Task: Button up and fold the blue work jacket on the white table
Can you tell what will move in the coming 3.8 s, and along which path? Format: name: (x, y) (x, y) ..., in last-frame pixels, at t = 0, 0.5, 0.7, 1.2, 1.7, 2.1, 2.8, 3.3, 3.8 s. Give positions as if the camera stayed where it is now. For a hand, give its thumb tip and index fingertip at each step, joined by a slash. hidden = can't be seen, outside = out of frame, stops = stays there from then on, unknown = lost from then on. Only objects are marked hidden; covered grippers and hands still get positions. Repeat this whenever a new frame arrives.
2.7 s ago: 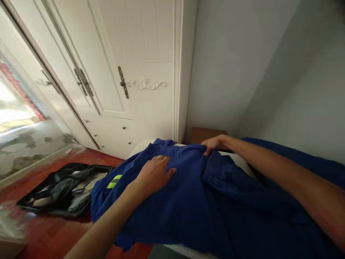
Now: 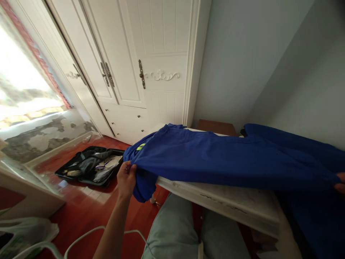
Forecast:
blue work trousers: (221, 158) (217, 161) (208, 161) (211, 162) (203, 166) (203, 169) (201, 168) (204, 166) (206, 165)
left hand: (137, 163)/(135, 165) (149, 153)/(143, 147) (145, 143)/(144, 147) (183, 130)/(179, 128) (191, 132)/(189, 132) (184, 130)/(182, 131) (181, 129)/(180, 132) (199, 136)/(198, 130) (196, 132)/(195, 134)

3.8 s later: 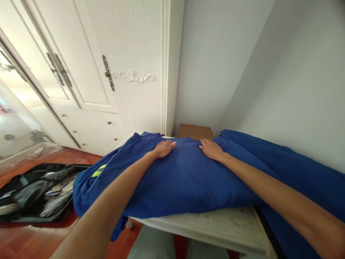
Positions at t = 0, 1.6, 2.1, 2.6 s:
left hand: (175, 142)/(175, 143) (159, 137)/(161, 136) (166, 139)/(165, 138) (164, 141)/(164, 139)

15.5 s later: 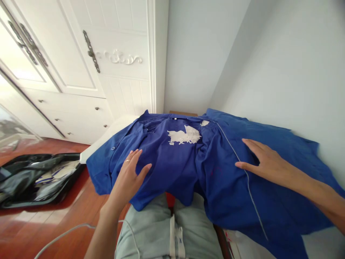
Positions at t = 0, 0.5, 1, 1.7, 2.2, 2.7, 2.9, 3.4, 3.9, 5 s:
blue work jacket with reflective stripes: (178, 162) (173, 160) (169, 163) (173, 161) (172, 158) (172, 159) (172, 159) stops
left hand: (150, 165)/(143, 150) (125, 181)/(108, 180) (108, 192)/(109, 194) (167, 190)/(166, 192) (139, 185)/(148, 184) (140, 188)/(145, 184) (138, 193)/(143, 195) (159, 190)/(161, 192) (166, 192)/(164, 191) (167, 194)/(161, 193)
right hand: (235, 162)/(242, 139) (240, 174)/(243, 150) (222, 219)/(220, 195) (213, 202)/(221, 214) (215, 201)/(218, 203) (191, 194)/(191, 199) (186, 182)/(184, 181) (178, 194)/(179, 180) (171, 203)/(169, 204) (174, 201)/(174, 209)

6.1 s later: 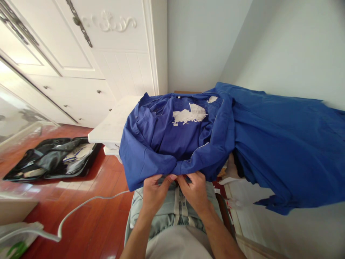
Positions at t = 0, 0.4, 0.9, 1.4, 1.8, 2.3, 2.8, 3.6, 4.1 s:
left hand: (174, 175)/(173, 178) (173, 172)/(175, 172) (170, 170)/(171, 173) (170, 170)/(169, 176) (172, 170)/(172, 174) (169, 169)/(169, 174) (170, 169)/(172, 175) (167, 169)/(167, 175) (167, 168)/(167, 176)
right hand: (181, 171)/(179, 176) (177, 171)/(175, 173) (176, 175)/(171, 172) (176, 173)/(171, 169) (177, 173)/(172, 171) (174, 172)/(170, 170) (177, 174)/(175, 176) (174, 175)/(171, 177) (171, 177)/(169, 169)

